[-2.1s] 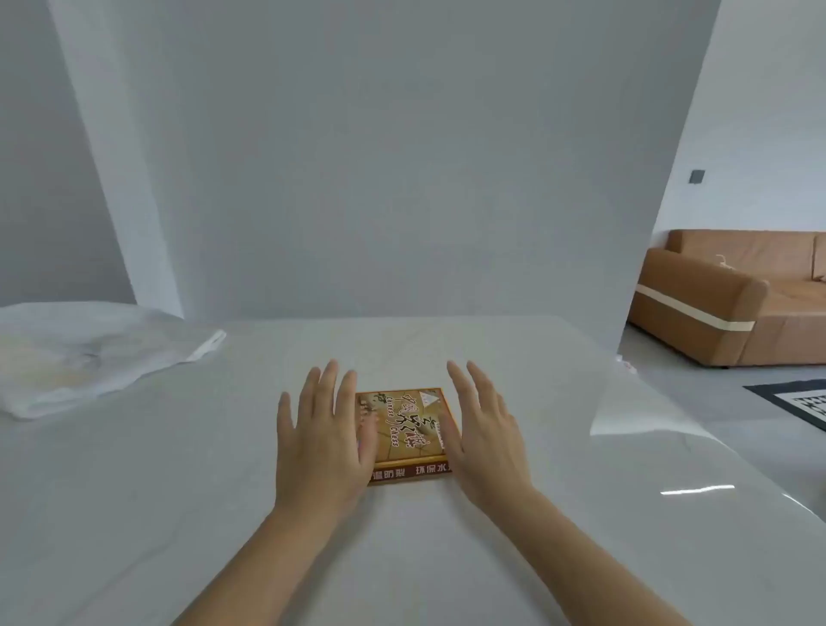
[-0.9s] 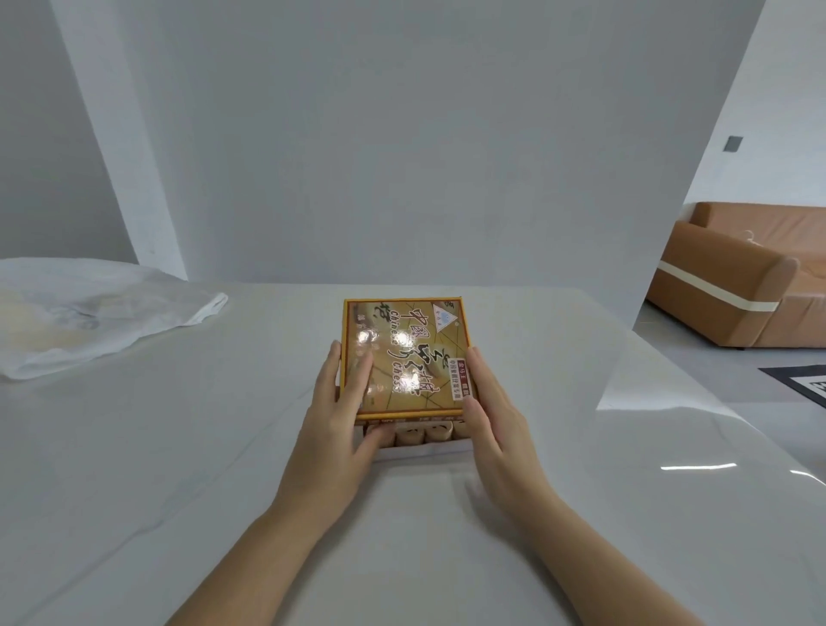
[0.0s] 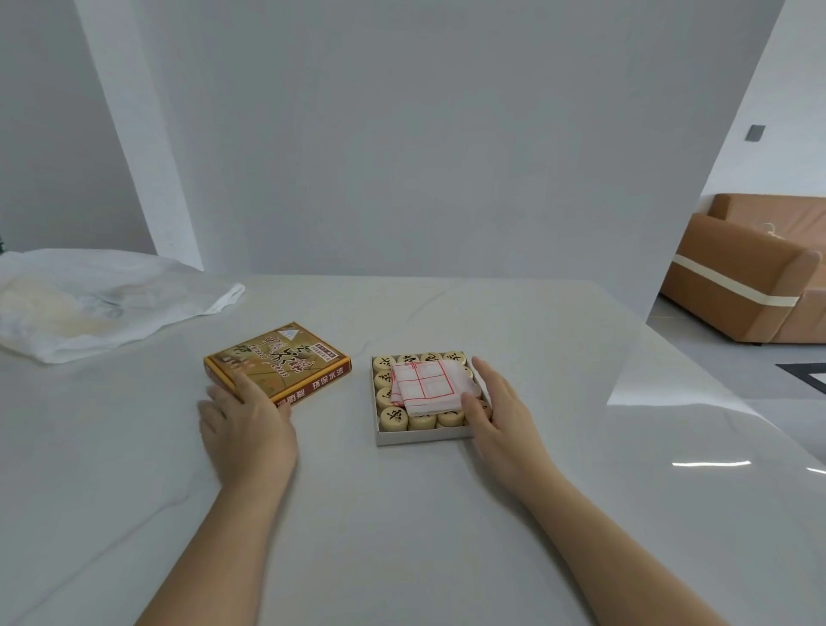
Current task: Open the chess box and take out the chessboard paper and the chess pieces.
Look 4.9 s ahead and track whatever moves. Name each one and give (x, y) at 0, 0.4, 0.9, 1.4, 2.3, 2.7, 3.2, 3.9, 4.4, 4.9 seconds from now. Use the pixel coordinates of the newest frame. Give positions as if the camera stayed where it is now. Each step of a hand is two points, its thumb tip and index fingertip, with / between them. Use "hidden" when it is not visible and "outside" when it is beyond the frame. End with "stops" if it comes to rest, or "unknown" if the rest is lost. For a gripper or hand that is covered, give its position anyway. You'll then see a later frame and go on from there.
gold chess box lid: (279, 365) (252, 367) stops
folded chessboard paper: (430, 386) (430, 386) (433, 383) (362, 358) (258, 348) stops
left hand: (282, 406)/(229, 378) (385, 395)/(380, 363) (413, 371)/(400, 365) (323, 342)/(324, 340) (295, 370)/(283, 345) (397, 381)/(395, 375) (421, 389)/(407, 360) (395, 373)/(398, 352) (417, 349)/(400, 333) (449, 349)/(428, 325)
right hand: (467, 390)/(472, 355) (474, 396)/(472, 370) (472, 393)/(457, 379) (464, 393)/(461, 373) (459, 390)/(457, 371) (474, 386)/(472, 365) (472, 388)/(461, 378) (471, 367)/(467, 372) (468, 366)/(456, 373) (467, 350)/(428, 357)

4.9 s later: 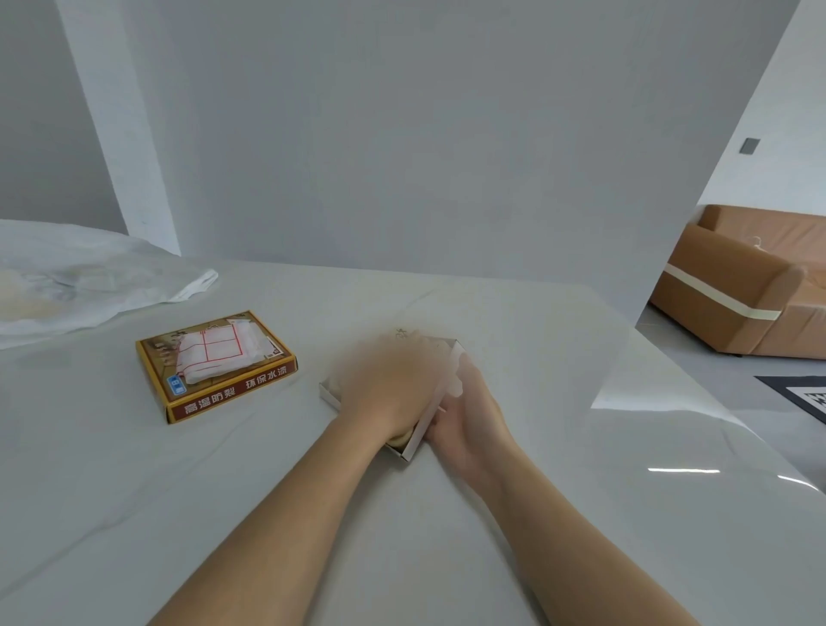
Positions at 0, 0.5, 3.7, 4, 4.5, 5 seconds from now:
white box tray: (400, 396) (402, 399) (343, 377) (352, 371) (338, 362) (358, 328)
left hand: (437, 355)/(415, 327) (440, 352)/(415, 327) (313, 374)/(336, 362) (320, 363)/(335, 363) (298, 376)/(310, 371) (284, 380)/(309, 362)
right hand: (456, 358)/(414, 362) (455, 365)/(427, 363) (323, 399)/(316, 357) (351, 395)/(344, 357) (355, 390)/(350, 359) (397, 369)/(387, 328)

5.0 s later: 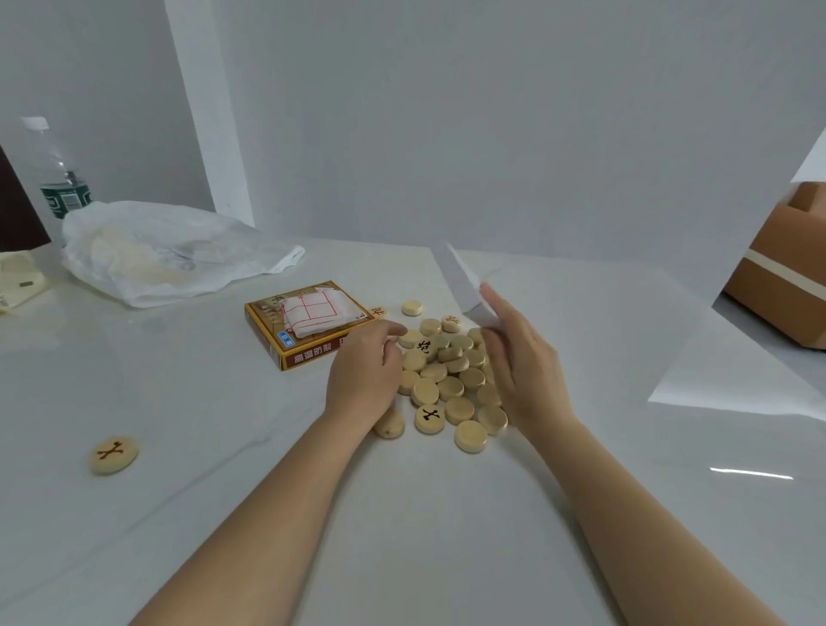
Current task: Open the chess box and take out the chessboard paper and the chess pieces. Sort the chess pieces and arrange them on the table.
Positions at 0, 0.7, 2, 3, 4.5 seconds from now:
white box tray: (467, 288) (417, 350) (274, 388) stops
left hand: (384, 339)/(403, 324) (351, 341)/(363, 338) (173, 379)/(177, 389) (407, 326)/(404, 345) (467, 420)/(467, 403)
right hand: (491, 329)/(481, 293) (517, 315)/(500, 304) (501, 336)/(487, 312) (512, 344)/(491, 331) (515, 390)/(497, 379)

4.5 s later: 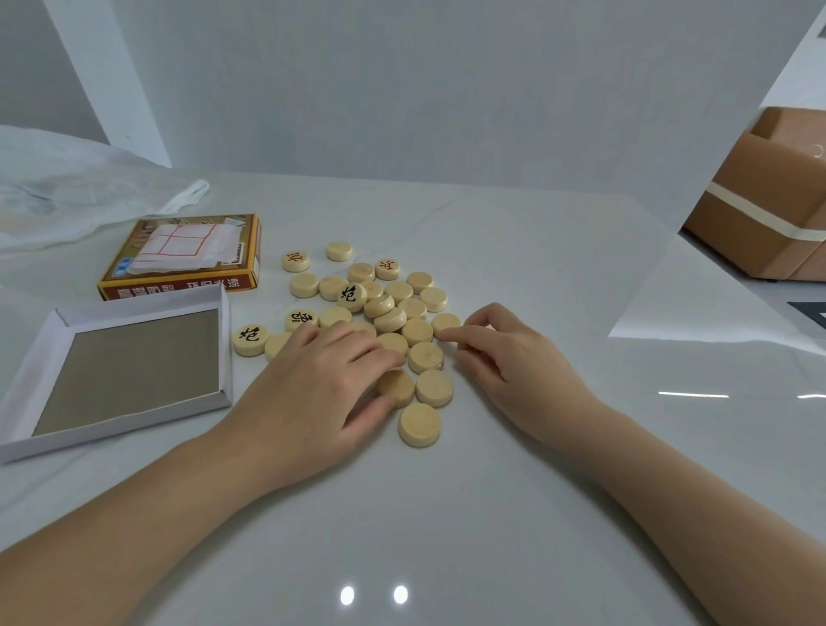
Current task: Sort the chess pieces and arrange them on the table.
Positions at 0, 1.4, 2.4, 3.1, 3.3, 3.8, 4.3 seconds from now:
black soldier (卒) piece: (419, 425) (408, 418) (404, 435) (399, 412) (399, 424) stops
red chariot (車) piece: (434, 387) (445, 382) (440, 404) stops
red cannon (炮) piece: (426, 356) (426, 356) (426, 358) (426, 369) (423, 361) (408, 375) (408, 375)
left hand: (394, 392)/(398, 369) (427, 417)/(405, 405) (395, 379)/(397, 366) (392, 379)/(382, 361) (372, 346)/(366, 372) (326, 333)/(330, 337) (277, 372)/(287, 353)
right hand: (459, 348)/(439, 335) (440, 389)/(424, 373) (423, 359)/(422, 353) (424, 370)/(420, 348) (428, 349)/(427, 353) (437, 336)/(427, 345) (388, 333)/(371, 331)

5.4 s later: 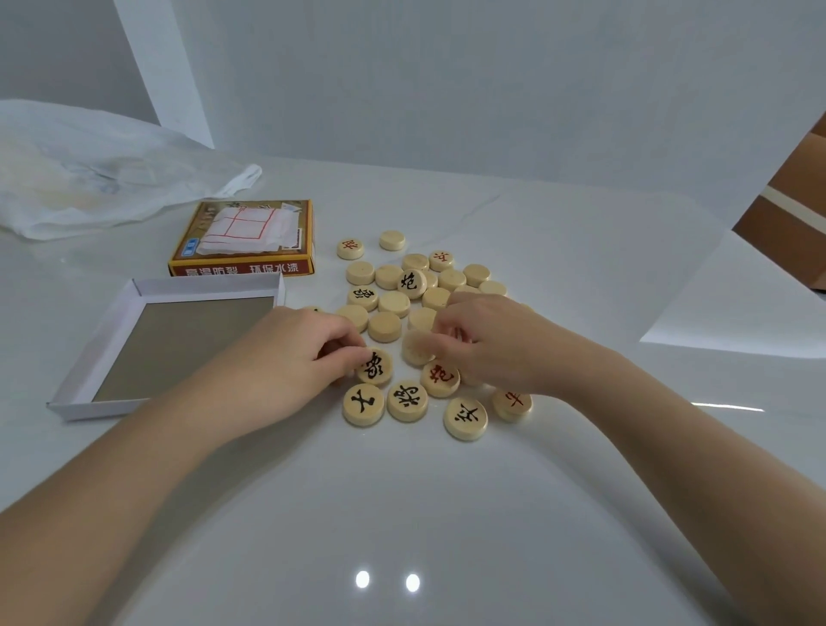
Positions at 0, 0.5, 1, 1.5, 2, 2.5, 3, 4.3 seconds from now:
red advisor (士) piece: hidden (334, 341) (334, 338) (383, 336) (388, 345) (388, 345) (425, 350) (483, 339)
red cannon (炮) piece: (440, 377) (440, 377) (440, 377) (440, 377) (440, 377) (440, 377) (440, 377) (495, 382)
red soldier (兵) piece: (418, 347) (441, 347) (453, 348) stops
black horse (馬) piece: (383, 327) (383, 327) (383, 327) (383, 327) (409, 317) stops
black soldier (卒) piece: (352, 318) (352, 318) (352, 318) (363, 318) (373, 318) (371, 320) hidden (379, 323)
left hand: (374, 346)/(374, 357) (348, 329)/(354, 330) (339, 338)/(333, 321) (351, 324)/(380, 317) (385, 319)/(386, 308) (368, 298)/(373, 297) (375, 334)/(425, 342) (446, 439)/(483, 422)
right hand: (424, 333)/(449, 359) (470, 355)/(439, 361) (506, 357)/(475, 353) (491, 334)/(452, 334) (393, 314)/(384, 305) (407, 292)/(399, 298) (503, 330)/(457, 331) (559, 387)/(497, 354)

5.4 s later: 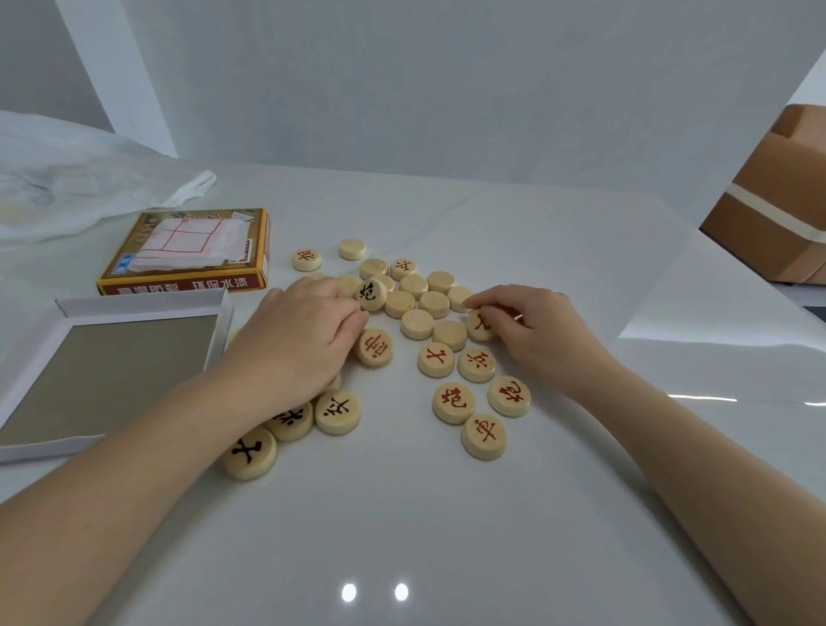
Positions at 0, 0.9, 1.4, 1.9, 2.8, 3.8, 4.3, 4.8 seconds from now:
red general (帅) piece: (374, 347) (373, 373) stops
black advisor (士) piece: (417, 324) (408, 336) (395, 339) (395, 343) (395, 343) (382, 352) (346, 352) (346, 352)
black chariot (車) piece: (449, 334) (443, 331) (436, 326) (444, 341) (444, 341) (415, 336) (378, 338) (378, 338)
black cannon (炮) piece: (370, 294) (370, 294) (370, 294) (370, 294) (370, 294) (370, 294) (370, 294) (341, 314)
left hand: (365, 303)/(354, 339) (424, 339)/(427, 321) (400, 309)/(405, 310) (396, 307)/(402, 298) (408, 303)/(409, 298) (387, 332)/(405, 338) (303, 296)/(313, 290) (308, 327)/(329, 305)
right hand: (488, 304)/(464, 305) (438, 329)/(444, 320) (433, 319)/(429, 316) (452, 295)/(449, 309) (463, 291)/(445, 294) (471, 315)/(425, 334) (415, 307)/(371, 311) (341, 319)/(327, 305)

